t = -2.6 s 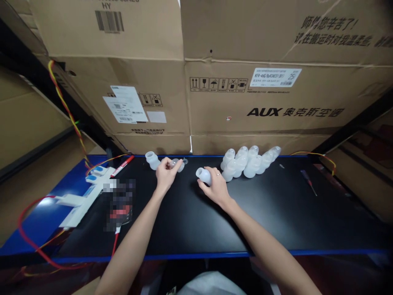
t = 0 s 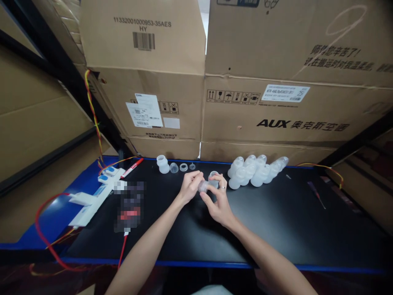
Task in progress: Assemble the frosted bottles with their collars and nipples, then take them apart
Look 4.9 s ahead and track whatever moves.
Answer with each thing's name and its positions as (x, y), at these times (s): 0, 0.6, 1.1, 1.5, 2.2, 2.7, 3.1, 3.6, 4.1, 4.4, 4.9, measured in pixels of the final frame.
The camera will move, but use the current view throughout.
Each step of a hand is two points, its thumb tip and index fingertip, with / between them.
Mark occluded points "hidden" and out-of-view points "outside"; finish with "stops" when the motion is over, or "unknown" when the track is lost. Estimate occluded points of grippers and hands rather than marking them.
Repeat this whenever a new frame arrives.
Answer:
clear dome cap: (202, 186) (203, 185) (204, 187) (202, 184) (199, 179) (181, 167) (181, 173) (174, 175) stops
frosted collar ring: (210, 186) (207, 185) (208, 188) (216, 184) (229, 177) (222, 176) (220, 177) (219, 179) (212, 187) (214, 190) (244, 181)
clear silicone nipple: hidden hidden hidden hidden (223, 179) hidden hidden hidden (208, 188) (210, 190) (195, 178)
left hand: (205, 172)/(201, 184) (206, 172)/(200, 184) (207, 171)/(199, 185) (207, 182)/(211, 186) (197, 164)/(201, 179) (183, 170)/(178, 164) (184, 177)/(182, 169) (177, 178)/(173, 168) (210, 188)/(208, 189) (212, 187)/(210, 196) (199, 179)/(194, 185)
right hand: (202, 192)/(200, 189) (203, 192)/(200, 189) (207, 194)/(205, 191) (214, 192)/(212, 195) (234, 181)/(230, 185) (228, 176)/(223, 181) (225, 177)/(221, 181) (224, 178)/(220, 184) (218, 187)/(214, 192) (221, 184)/(217, 192) (248, 184)/(240, 187)

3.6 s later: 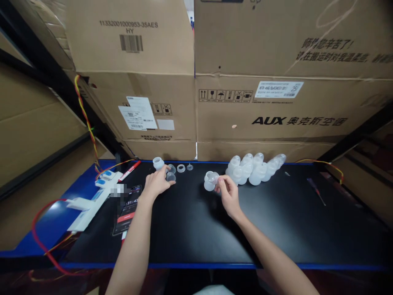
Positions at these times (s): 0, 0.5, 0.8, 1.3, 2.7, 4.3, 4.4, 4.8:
frosted bottle: (209, 181) (209, 181) (209, 181) (209, 181) (209, 181) (157, 177) (157, 176) (156, 174)
frosted collar ring: (216, 179) (209, 188) (211, 190) (240, 180) (212, 189) (181, 177) stops
clear silicone nipple: hidden (204, 189) (206, 190) (190, 179) (191, 172) stops
frosted bottle: (235, 177) (235, 177) (235, 177) (235, 177) (235, 177) (235, 177) (235, 177) (227, 184)
left hand: (174, 180)/(170, 170) (206, 189)/(204, 190) (208, 188)/(207, 197) (194, 180)/(190, 187) (207, 193)/(208, 181) (163, 175)/(156, 171) (162, 174)/(156, 170) (193, 180)/(184, 165)
right hand: (220, 178)/(217, 184) (213, 187)/(210, 193) (217, 185)/(213, 193) (243, 184)/(235, 187) (210, 187)/(207, 190) (235, 172)/(248, 163) (234, 172)/(247, 163) (221, 183)/(224, 174)

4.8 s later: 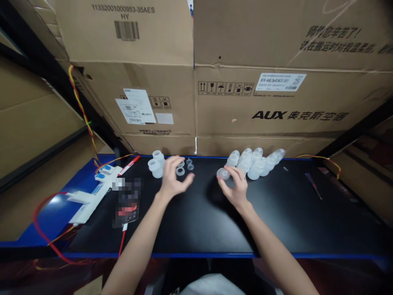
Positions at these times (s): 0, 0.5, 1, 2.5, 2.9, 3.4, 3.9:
frosted bottle: (226, 177) (207, 186) (212, 209) (202, 184) (198, 182) (210, 201) (207, 188)
clear dome cap: (222, 174) (217, 178) (199, 170) (171, 179) stops
frosted collar ring: hidden (213, 181) (218, 205) (205, 182) (202, 179) (215, 197) (211, 186)
clear silicone nipple: hidden hidden (223, 204) (209, 180) (213, 170) (193, 171) (190, 171)
left hand: (192, 173)/(183, 159) (218, 193)/(214, 178) (218, 216)/(222, 207) (205, 185)/(207, 178) (207, 182)/(202, 177) (213, 207)/(219, 190) (215, 190)/(207, 182)
right hand: (220, 176)/(223, 168) (218, 181)/(216, 171) (198, 174)/(200, 163) (209, 179)/(207, 182) (212, 167)/(213, 167) (193, 175)/(192, 160) (191, 167)/(193, 163)

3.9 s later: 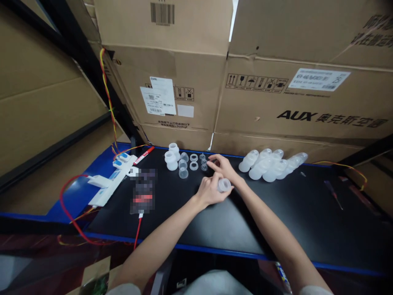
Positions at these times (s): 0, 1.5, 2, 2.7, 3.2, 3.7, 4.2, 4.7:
frosted bottle: (223, 186) (172, 168) stops
frosted collar ring: (226, 184) (196, 172) stops
frosted bottle: (247, 163) (247, 163) (247, 163) (219, 183) (217, 196) (208, 179) (203, 182) (215, 185)
clear dome cap: (254, 155) (254, 155) (254, 155) (234, 177) (264, 165) (221, 182) (206, 180) (191, 179)
frosted collar ring: hidden hidden hidden (227, 180) (227, 186) (211, 169) (209, 179) (223, 183)
clear silicone nipple: hidden hidden hidden hidden (232, 182) (213, 162) (211, 178) (226, 182)
left hand: (232, 188)/(223, 180) (178, 164)/(172, 157) (178, 161)/(171, 153) (227, 185)/(225, 175) (231, 192)/(229, 190) (212, 171)/(214, 168) (212, 186)/(208, 169) (223, 191)/(225, 176)
right hand: (208, 163)/(209, 159) (209, 165)/(205, 161) (247, 155)/(253, 154) (230, 183)/(230, 173) (265, 170)/(255, 161) (221, 185)/(224, 176) (201, 196)/(198, 192) (220, 178)/(216, 176)

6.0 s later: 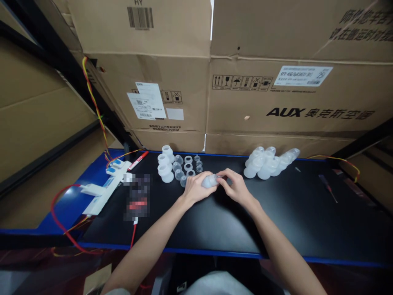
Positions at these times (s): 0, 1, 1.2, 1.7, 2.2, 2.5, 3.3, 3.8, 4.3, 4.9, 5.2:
frosted bottle: (208, 183) (217, 195) (210, 190) (212, 188) (207, 180) (208, 182) (165, 184) stops
frosted collar ring: (213, 179) (224, 195) (218, 189) (219, 187) (213, 176) (217, 172) (193, 182) stops
clear silicone nipple: (217, 179) (204, 174) stops
frosted bottle: (251, 170) (251, 170) (251, 170) (251, 170) (251, 170) (251, 170) (251, 170) (251, 170) (246, 176) (224, 206) (219, 228)
clear dome cap: (258, 160) (258, 160) (258, 160) (258, 160) (258, 160) (258, 160) (258, 160) (252, 166) (245, 171) (244, 183) (235, 181)
frosted collar ring: hidden hidden hidden hidden hidden hidden hidden hidden hidden (235, 193) (226, 215)
left hand: (215, 184)/(214, 173) (220, 200)/(223, 188) (219, 195)/(219, 185) (219, 192)/(218, 184) (213, 180)/(211, 174) (218, 188)/(214, 183) (172, 187)/(159, 176) (206, 210)/(207, 198) (233, 192)/(232, 174) (234, 201)/(237, 202) (222, 231)/(232, 217)
right hand: (218, 178)/(217, 177) (206, 176)/(205, 167) (204, 175)/(202, 166) (207, 176)/(203, 168) (211, 177)/(212, 171) (220, 174)/(220, 165) (194, 186)/(192, 180) (243, 166)/(247, 155) (243, 175)/(247, 166) (247, 186)/(237, 177) (238, 184)/(233, 174)

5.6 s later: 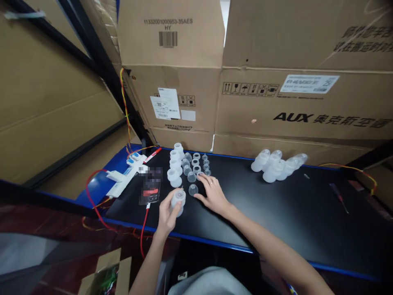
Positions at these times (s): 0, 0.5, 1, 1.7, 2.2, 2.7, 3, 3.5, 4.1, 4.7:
frosted bottle: (177, 203) (193, 207) (196, 206) (194, 209) (198, 207) (199, 204) (203, 203) (177, 203) (181, 201) (186, 202)
frosted collar ring: (180, 196) (199, 204) (202, 203) (200, 205) (204, 204) (204, 202) (208, 199) (178, 198) (184, 195) (190, 197)
clear silicone nipple: (181, 192) (193, 197) (206, 202) (205, 203) (210, 202) (214, 190) (215, 185) (218, 176) (210, 175) (208, 176)
left hand: (180, 200)/(182, 190) (198, 205)/(199, 197) (203, 206)/(204, 198) (202, 211)/(204, 201) (206, 208)/(205, 196) (207, 207)/(207, 194) (208, 205)/(210, 193) (187, 199)/(182, 192) (189, 199)/(185, 192) (194, 201)/(190, 191)
right hand: (197, 194)/(197, 178) (200, 202)/(209, 210) (206, 203)/(212, 212) (209, 201)/(203, 205) (205, 202)/(212, 204) (208, 201)/(212, 207) (215, 199)/(211, 203) (216, 179)/(217, 177) (212, 179)/(211, 167) (209, 184)/(207, 175)

